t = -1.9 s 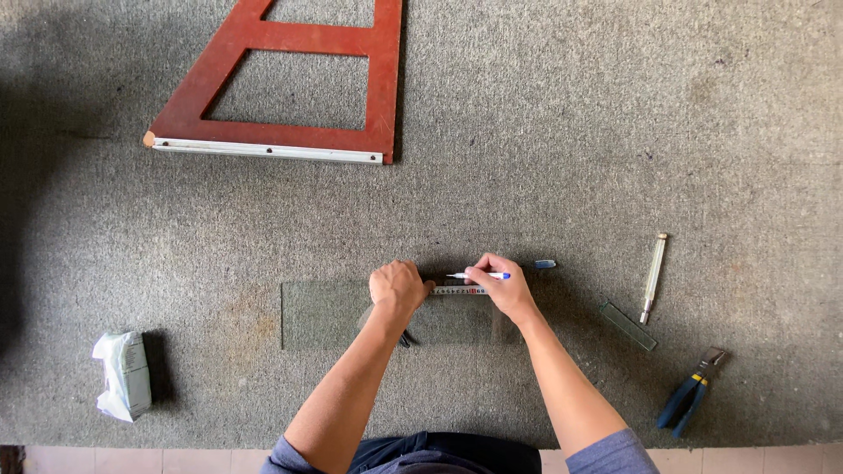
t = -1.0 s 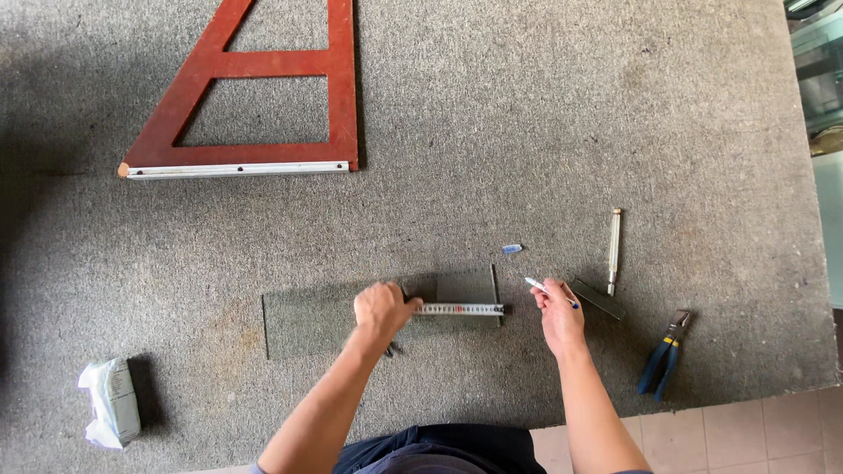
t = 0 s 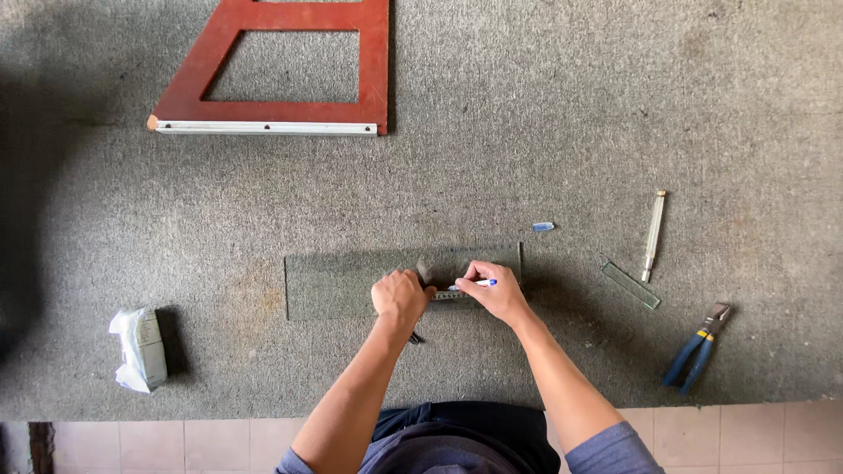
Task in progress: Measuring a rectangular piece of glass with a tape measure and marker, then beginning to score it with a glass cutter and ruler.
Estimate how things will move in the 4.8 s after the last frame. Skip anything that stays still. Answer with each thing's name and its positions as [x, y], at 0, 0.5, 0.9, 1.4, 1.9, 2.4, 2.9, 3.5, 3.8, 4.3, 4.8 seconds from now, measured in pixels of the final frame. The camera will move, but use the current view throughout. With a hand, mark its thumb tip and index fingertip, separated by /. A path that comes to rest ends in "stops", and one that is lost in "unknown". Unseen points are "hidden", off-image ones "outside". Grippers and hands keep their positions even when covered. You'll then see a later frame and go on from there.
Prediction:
right hand: [458, 283]/[465, 288] [460, 286]/[467, 290] [461, 285]/[468, 289] [467, 281]/[473, 286] [467, 286]/[474, 290] [466, 284]/[473, 288] [467, 281]/[473, 285] [472, 284]/[478, 288] [470, 284]/[476, 288] [471, 282]/[478, 287] [477, 284]/[484, 288]

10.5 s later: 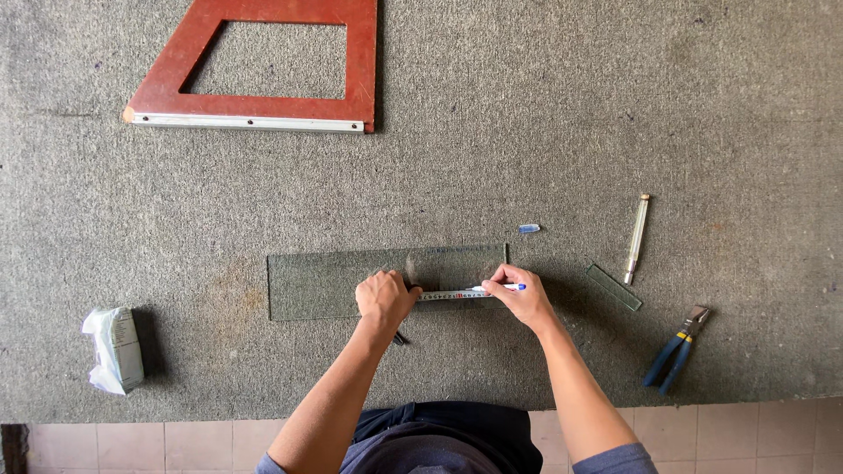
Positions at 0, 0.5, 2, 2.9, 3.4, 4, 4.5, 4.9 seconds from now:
white and blue marker pen: [498, 287] [497, 287] [503, 286] [509, 287] stops

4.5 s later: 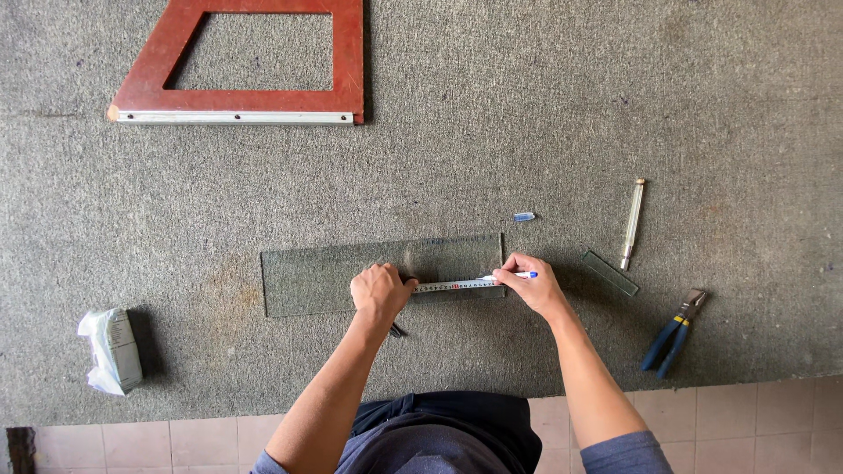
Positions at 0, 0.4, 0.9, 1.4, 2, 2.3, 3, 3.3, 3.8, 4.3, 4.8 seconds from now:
white and blue marker pen: [508, 276] [509, 274] [514, 273] [514, 276] [513, 274] [521, 273] [519, 273] [519, 274] [525, 273] stops
right hand: [494, 274]/[500, 277] [494, 273]/[499, 276] [498, 270]/[504, 277] [498, 273]/[504, 277] [497, 271]/[503, 275] [505, 271]/[511, 276] [503, 272]/[509, 277] [503, 271]/[509, 275] [509, 270]/[514, 276] stops

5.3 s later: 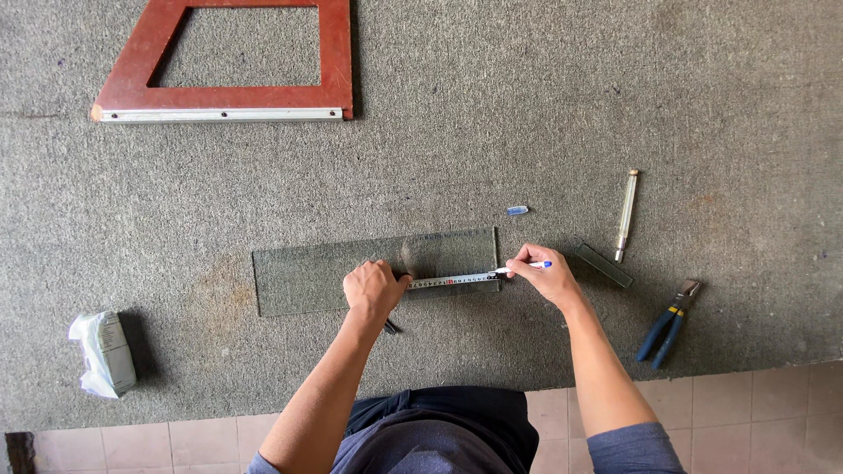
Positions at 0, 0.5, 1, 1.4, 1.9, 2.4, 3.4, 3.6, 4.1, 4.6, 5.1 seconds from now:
white and blue marker pen: [523, 267] [522, 263] [556, 289] [545, 297] stops
right hand: [507, 264]/[512, 269] [506, 261]/[511, 266] [541, 281]/[546, 287] [528, 294]/[534, 295] [526, 296]/[534, 295] [525, 295]/[535, 298] [523, 297]/[534, 297] [523, 297]/[534, 297] [522, 299]/[534, 298] [523, 298]/[536, 296] [514, 306]/[538, 295]

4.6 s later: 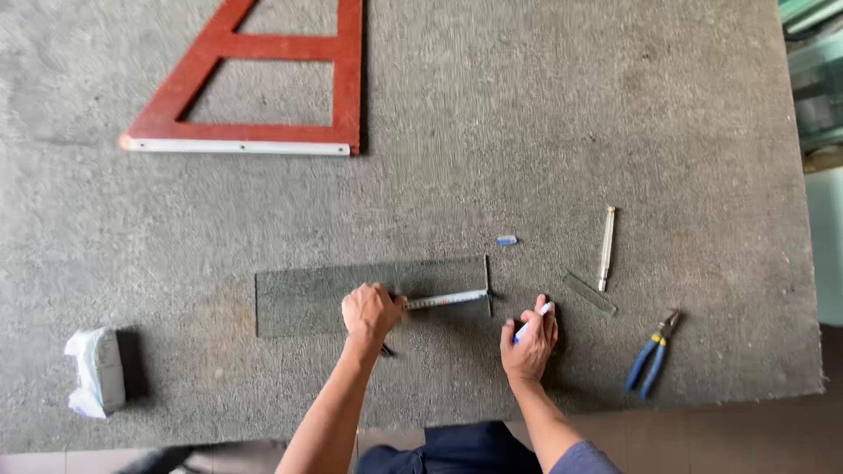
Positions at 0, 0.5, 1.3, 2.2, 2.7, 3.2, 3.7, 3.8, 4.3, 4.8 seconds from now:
orange and black tape measure: [406, 305] [407, 302] [405, 303] [398, 353] [408, 349] [417, 339] [410, 352] [417, 355] [405, 361] [367, 368]
white and blue marker pen: [531, 324] [536, 324] [537, 330] [538, 333] [500, 305] [529, 285] [527, 301] [524, 304] [497, 308] [458, 347]
left hand: [404, 301]/[381, 308] [401, 295]/[380, 304] [406, 300]/[380, 307] [391, 338]/[395, 335] [419, 339]/[407, 337] [428, 343]/[422, 334] [425, 354]/[414, 333] [430, 356]/[418, 336] [420, 357]/[407, 346] [384, 371]/[366, 353]
right hand: [510, 324]/[523, 321] [503, 332]/[524, 320] [501, 337]/[529, 330] [512, 337]/[528, 334] [478, 304]/[486, 304] [509, 277]/[517, 283] [502, 287]/[514, 306] [499, 293]/[514, 312] [468, 306]/[487, 320] [426, 347]/[448, 358]

